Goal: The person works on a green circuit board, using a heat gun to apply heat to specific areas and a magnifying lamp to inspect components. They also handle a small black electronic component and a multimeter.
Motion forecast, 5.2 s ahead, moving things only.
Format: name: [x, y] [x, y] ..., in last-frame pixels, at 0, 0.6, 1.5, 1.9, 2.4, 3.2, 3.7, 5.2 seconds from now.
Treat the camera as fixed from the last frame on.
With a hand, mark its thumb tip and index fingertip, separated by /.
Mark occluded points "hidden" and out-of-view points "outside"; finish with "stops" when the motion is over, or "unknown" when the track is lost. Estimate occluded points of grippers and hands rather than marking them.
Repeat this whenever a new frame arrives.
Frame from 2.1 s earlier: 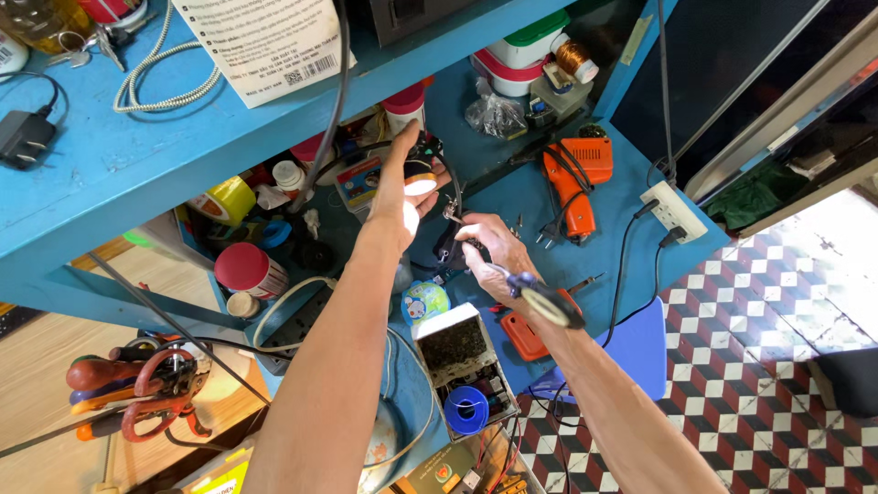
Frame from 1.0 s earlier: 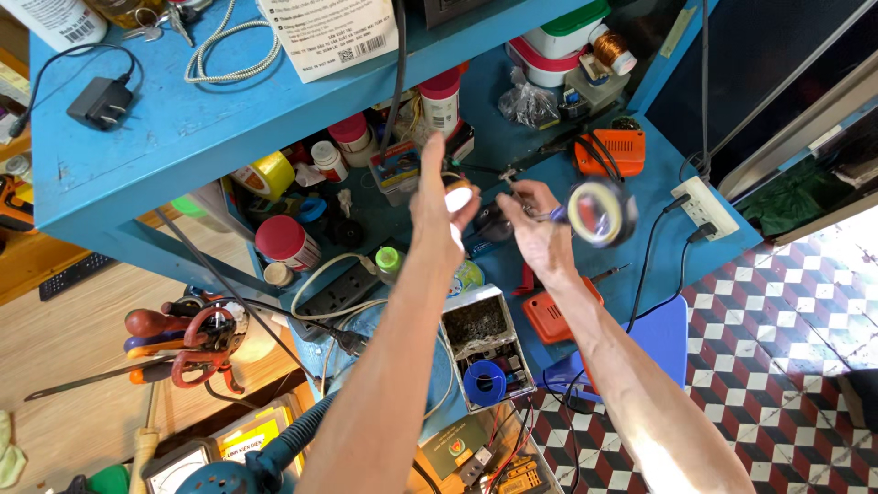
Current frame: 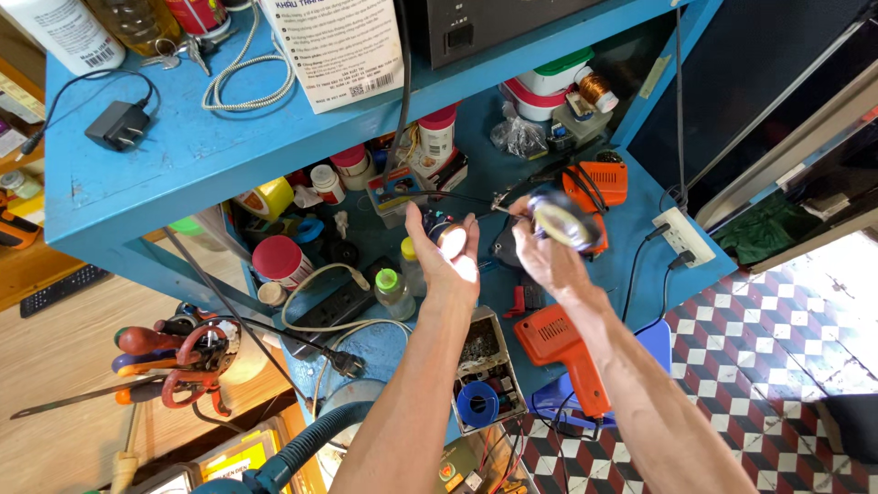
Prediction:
black headlamp flashlight: [444, 233] [488, 270] outside outside outside outside outside outside
magnifying glass on a stand: [538, 226] [705, 224] outside outside outside outside outside outside
left hand: [408, 210]/[443, 213] [527, 265]/[475, 252] outside outside outside outside outside outside
right hand: [521, 227]/[514, 219] [663, 241]/[670, 264] outside outside outside outside outside outside

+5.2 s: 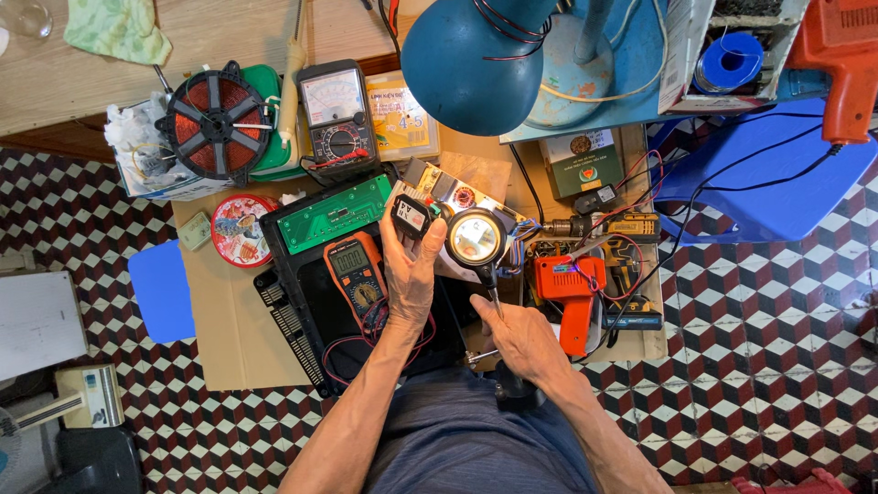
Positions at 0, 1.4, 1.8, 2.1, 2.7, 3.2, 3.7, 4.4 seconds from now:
black headlamp flashlight: [414, 218] [415, 220] [414, 217] [414, 217] [414, 221] [414, 223] [413, 237] [414, 238]
left hand: [441, 227]/[402, 189] [447, 231]/[401, 193] [443, 229]/[402, 191] [441, 229]/[401, 190] [444, 231]/[402, 191] [444, 234]/[404, 196] [441, 246]/[404, 214] [442, 248]/[404, 214]

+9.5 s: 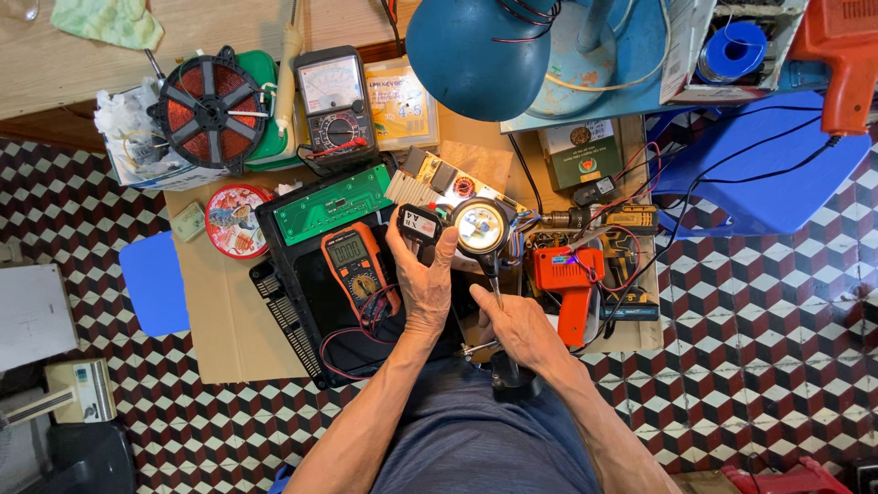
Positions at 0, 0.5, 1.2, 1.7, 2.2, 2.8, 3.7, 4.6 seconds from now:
black headlamp flashlight: [420, 226] [422, 224] [378, 244] [379, 302] [383, 312] [408, 296] [478, 334] [540, 343]
magnifying glass on a stand: [492, 274] [491, 273] [563, 301] [641, 359] [696, 399] [788, 344] outside hidden
left hand: [454, 235]/[405, 208] [456, 235]/[407, 207] [397, 256]/[372, 228] [414, 322]/[362, 278] [383, 316]/[375, 274] [413, 290]/[407, 275] [474, 334]/[459, 319] [553, 335]/[505, 318]
right hand: [479, 290]/[489, 329] [479, 287]/[490, 324] [536, 316]/[526, 349] [598, 363]/[566, 384] [640, 394]/[585, 399] [730, 334]/[672, 353] outside outside

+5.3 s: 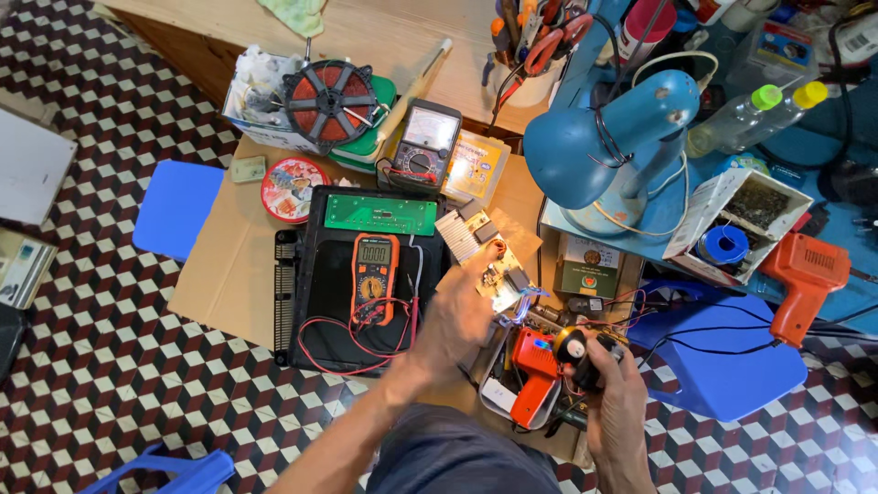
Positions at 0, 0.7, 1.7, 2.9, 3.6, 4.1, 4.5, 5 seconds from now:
black headlamp flashlight: [582, 351] [567, 393] [563, 383] [519, 327] [494, 298] [466, 268] [496, 192] [502, 188]
magnifying glass on a stand: hidden outside outside outside outside outside [630, 297] [550, 259]
green and tan circuit board with heatsink and coil: [488, 255] [484, 257] [487, 250] [515, 244] stops
left hand: [488, 299]/[490, 270] [426, 240]/[459, 215] [435, 240]/[440, 261] [527, 330]/[516, 297] [476, 295]/[456, 278] [472, 273]/[462, 252] [513, 200]/[490, 169] [523, 199]/[498, 169]
right hand: [598, 343]/[590, 331] [586, 381]/[571, 375] [587, 373]/[572, 363] [865, 224]/[843, 224] outside outside [642, 307]/[609, 310] [562, 260]/[552, 286]

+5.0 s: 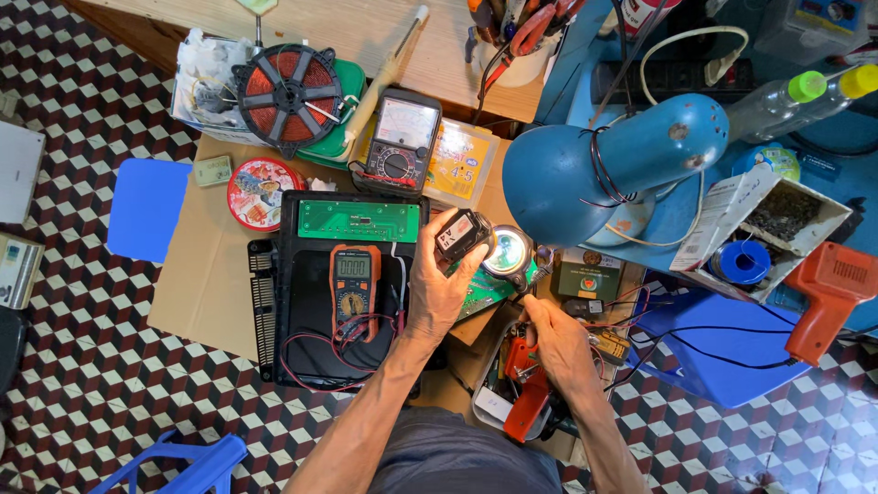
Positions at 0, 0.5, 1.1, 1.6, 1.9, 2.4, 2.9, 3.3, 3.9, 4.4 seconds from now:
black headlamp flashlight: [461, 236] [455, 234] [456, 214] [465, 219] [459, 222] [464, 225] [461, 236] [459, 241] stops
magnifying glass on a stand: [524, 291] [519, 287] [526, 289] [519, 290] [520, 290] [534, 287] [545, 285] [535, 287] [525, 296] [523, 297]
left hand: [483, 250]/[457, 213] [475, 245]/[451, 211] [474, 224]/[448, 194] [481, 229]/[461, 200] [477, 230]/[453, 202] [482, 235]/[458, 206] [479, 244]/[454, 216] [477, 249]/[450, 221] [469, 252]/[445, 225] [469, 252]/[446, 226]
right hand: [533, 301]/[525, 324] [526, 297]/[515, 322] [535, 297]/[517, 320] [529, 296]/[512, 320] [530, 296]/[513, 321] [544, 294]/[523, 315] [553, 292]/[528, 311] [544, 293]/[524, 314] [534, 301]/[513, 317] [532, 301]/[513, 318]

